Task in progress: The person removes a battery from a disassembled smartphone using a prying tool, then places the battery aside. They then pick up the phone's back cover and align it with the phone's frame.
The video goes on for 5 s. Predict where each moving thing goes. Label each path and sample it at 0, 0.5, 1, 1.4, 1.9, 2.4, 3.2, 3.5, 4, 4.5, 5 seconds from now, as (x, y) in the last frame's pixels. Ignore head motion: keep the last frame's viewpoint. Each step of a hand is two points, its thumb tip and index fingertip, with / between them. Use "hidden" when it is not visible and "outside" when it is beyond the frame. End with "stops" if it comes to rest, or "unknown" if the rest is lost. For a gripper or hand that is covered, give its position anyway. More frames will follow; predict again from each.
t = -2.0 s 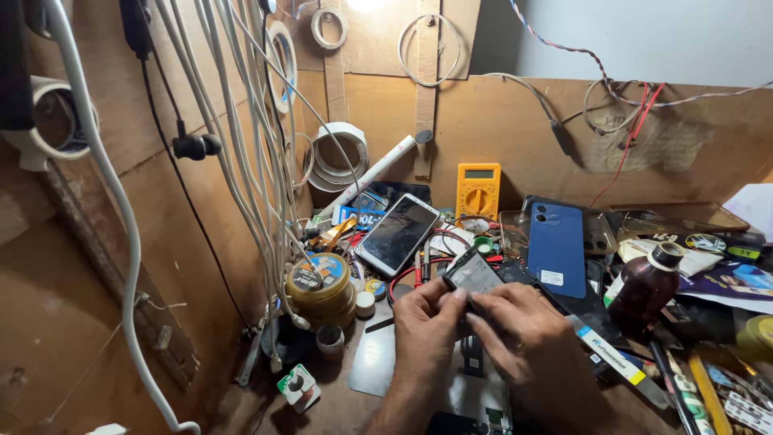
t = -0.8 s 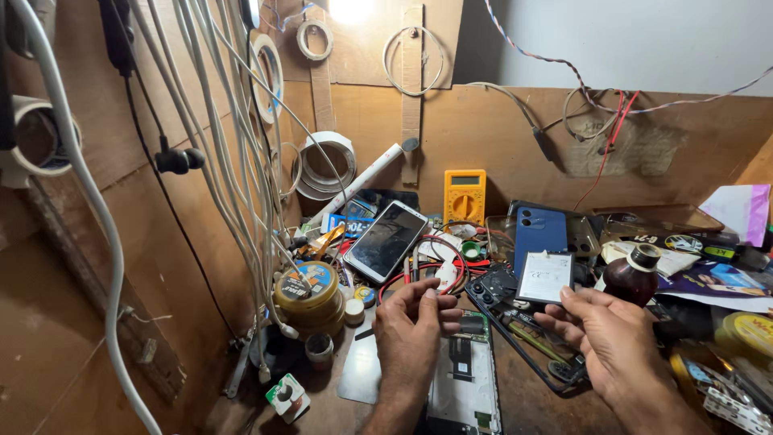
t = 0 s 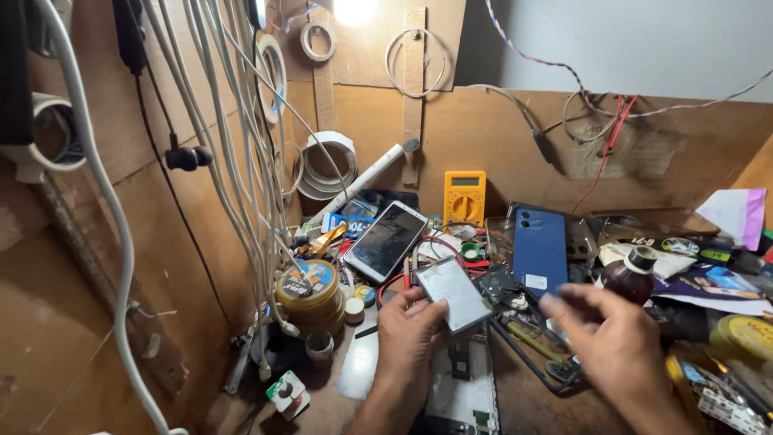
silver phone battery: (453, 295) (446, 294) (448, 298) (439, 296) (443, 293) (460, 297) (527, 326) (544, 330) (549, 332) (549, 314) (546, 315)
left hand: (442, 302)/(433, 288) (436, 303)/(426, 291) (439, 305)/(434, 291) (428, 306)/(429, 287) (435, 297)/(437, 275) (450, 303)/(454, 286) (466, 307)/(474, 304) (456, 308)/(461, 298) (485, 420)/(431, 325) outside/(432, 347) (482, 405)/(447, 343)
right hand: (549, 307)/(567, 299) (529, 295)/(531, 284) (525, 303)/(543, 285) (522, 334)/(559, 295) (577, 309)/(581, 295) (550, 331)/(558, 318) (551, 340)/(546, 339) (565, 339)/(564, 343) (574, 343)/(575, 349) (567, 320)/(568, 324) (559, 321)/(582, 316)

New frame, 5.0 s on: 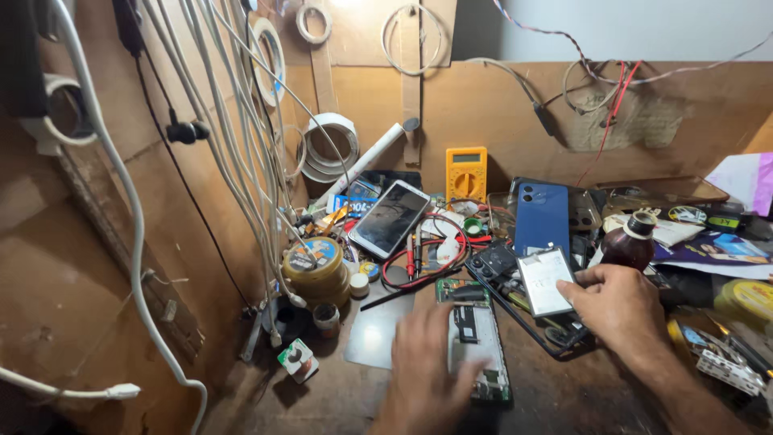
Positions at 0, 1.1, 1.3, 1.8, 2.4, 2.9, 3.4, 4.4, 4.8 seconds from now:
silver phone battery: (547, 282) (560, 280) (537, 286) (455, 264) (434, 260) (432, 259) (433, 260) (444, 258) (461, 260)
black phone mid-frame: (519, 302) (519, 302) (519, 302) (519, 302) (523, 284) (546, 251) (556, 245) (574, 211) (576, 218)
flat prying tool with white-blue label: (578, 304) (578, 304) (578, 304) (578, 304) (578, 304) hidden hidden (593, 314) (588, 316)
left hand: (482, 362)/(448, 305) (442, 290)/(434, 288) (459, 277)/(448, 263) (447, 263)/(451, 254) (421, 260)/(424, 252) (419, 259)/(420, 251) (420, 260)/(423, 252) (431, 256)/(433, 255) (447, 253)/(450, 253)
right hand: (559, 286)/(582, 281) (582, 285)/(583, 289) (561, 291)/(559, 294) (538, 293)/(572, 268) (524, 324)/(564, 277) (576, 284)/(574, 278) (612, 272)/(587, 277) (622, 240)/(581, 243) (617, 236)/(569, 252)

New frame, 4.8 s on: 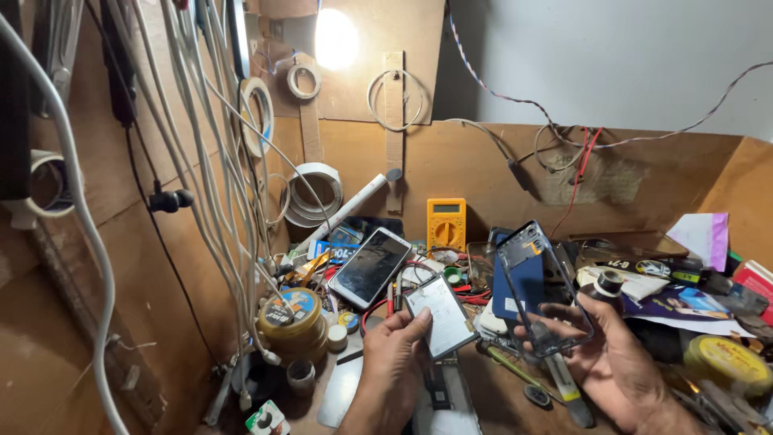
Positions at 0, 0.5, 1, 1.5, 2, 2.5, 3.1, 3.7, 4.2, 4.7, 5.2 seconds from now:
silver phone battery: (440, 318) (461, 281) (471, 311) (490, 323) (475, 314) (411, 334) (405, 341) (407, 344) stops
black phone mid-frame: (543, 290) (547, 297) (551, 306) (550, 309) (510, 297) (460, 324) (441, 332) (442, 335) (431, 337) stops
flat prying tool with white-blue label: (563, 381) (558, 381) (563, 395) (565, 411) outside (604, 433) stops
left hand: (426, 311)/(430, 310) (443, 280)/(448, 283) (460, 302)/(474, 287) (499, 299)/(495, 308) (478, 287)/(475, 294) (421, 310)/(416, 321) (409, 318)/(401, 327) (414, 321)/(407, 331) (410, 321)/(402, 332) (406, 323)/(400, 332) (412, 328)/(406, 334)
right hand: (587, 298)/(544, 310) (591, 301)/(555, 329) (600, 310)/(548, 330) (604, 308)/(556, 344) (628, 325)/(569, 353) (585, 365)/(594, 367) (580, 374)/(592, 366) (500, 350)/(512, 343) (502, 351)/(515, 346) (496, 355)/(513, 348) (506, 321)/(517, 319)

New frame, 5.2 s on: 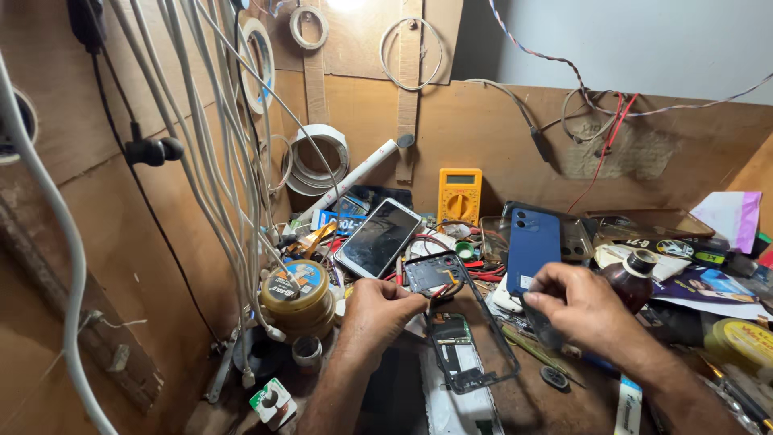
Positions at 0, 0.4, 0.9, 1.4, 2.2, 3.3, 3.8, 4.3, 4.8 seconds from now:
black phone mid-frame: (460, 321) (467, 336) (462, 333) (465, 336) (464, 337) (457, 317) (454, 317) (442, 326) (445, 326)
blue phone back cover: (534, 250) (534, 250) (534, 250) (534, 250) (534, 250) (529, 233) (520, 239) (451, 281) (441, 290)
right hand: (524, 296)/(535, 295) (467, 277)/(474, 266) (507, 280)/(513, 273) (504, 313)/(510, 303) (465, 276)/(471, 267) (494, 274)/(552, 244) (503, 269)/(568, 232) (434, 317)/(485, 254) (424, 327)/(467, 272)

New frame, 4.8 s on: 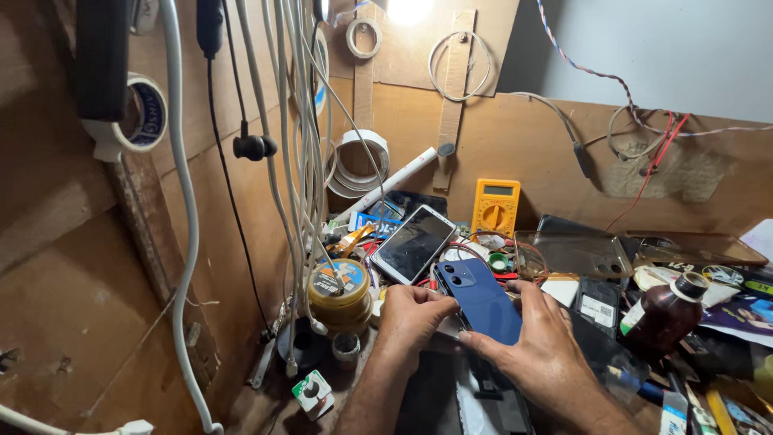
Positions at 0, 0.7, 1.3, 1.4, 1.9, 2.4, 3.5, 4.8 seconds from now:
silver phone battery: (448, 327) (450, 311) (454, 280) (479, 285) (513, 290) (515, 289) (558, 240) (579, 249)
black phone mid-frame: (483, 338) (496, 297) (517, 296) hidden hidden hidden hidden hidden
blue phone back cover: (483, 302) (500, 290) (524, 291) (530, 288) (527, 286) (530, 286) (560, 255) (582, 261)
left hand: (453, 306)/(448, 311) (437, 283)/(459, 288) (443, 274)/(452, 273) (464, 274)/(464, 281) (497, 284)/(493, 292) (506, 286)/(497, 285) (549, 230)/(544, 226) (572, 238)/(573, 226)
right hand: (463, 337)/(508, 286) (484, 327)/(533, 283) (502, 324)/(585, 261) (505, 327)/(590, 256) (507, 328)/(598, 238) (510, 321)/(602, 255) (562, 370)/(612, 333) (557, 370)/(586, 335)

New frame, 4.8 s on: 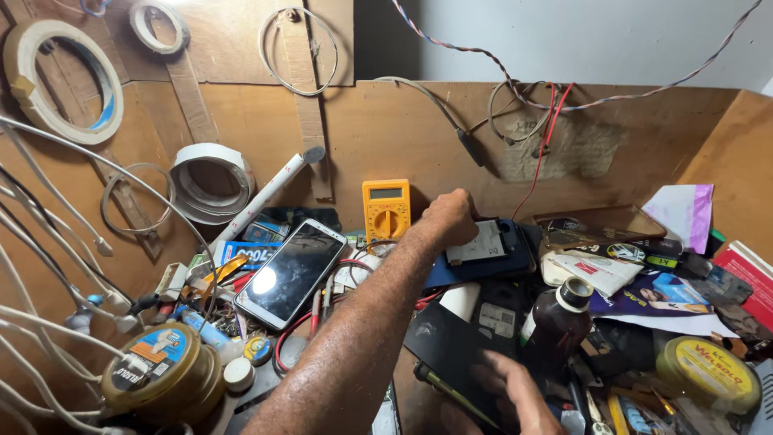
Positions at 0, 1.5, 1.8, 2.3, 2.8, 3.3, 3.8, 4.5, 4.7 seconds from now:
blue phone back cover: (478, 256) (459, 257) stops
opened smartphone body: (386, 417) (386, 417) (386, 417) (386, 417) (382, 434) (389, 424) stops
olive-yellow screwdriver: (457, 394) (462, 394) (461, 396) (465, 382) (443, 399) (422, 389) stops
left hand: (469, 230)/(471, 215) (404, 307)/(404, 294) (381, 326)/(395, 316) (334, 348)/(341, 333) outside/(295, 421) outside/(311, 417) outside/(315, 417) outside/(315, 415) outside/(321, 417)
right hand: (452, 396)/(484, 345) outside/(507, 417) outside/(513, 420) (505, 424)/(532, 418) outside/(470, 422) outside/(415, 426) (403, 425)/(412, 409) (420, 423)/(422, 403) (416, 424)/(423, 409)

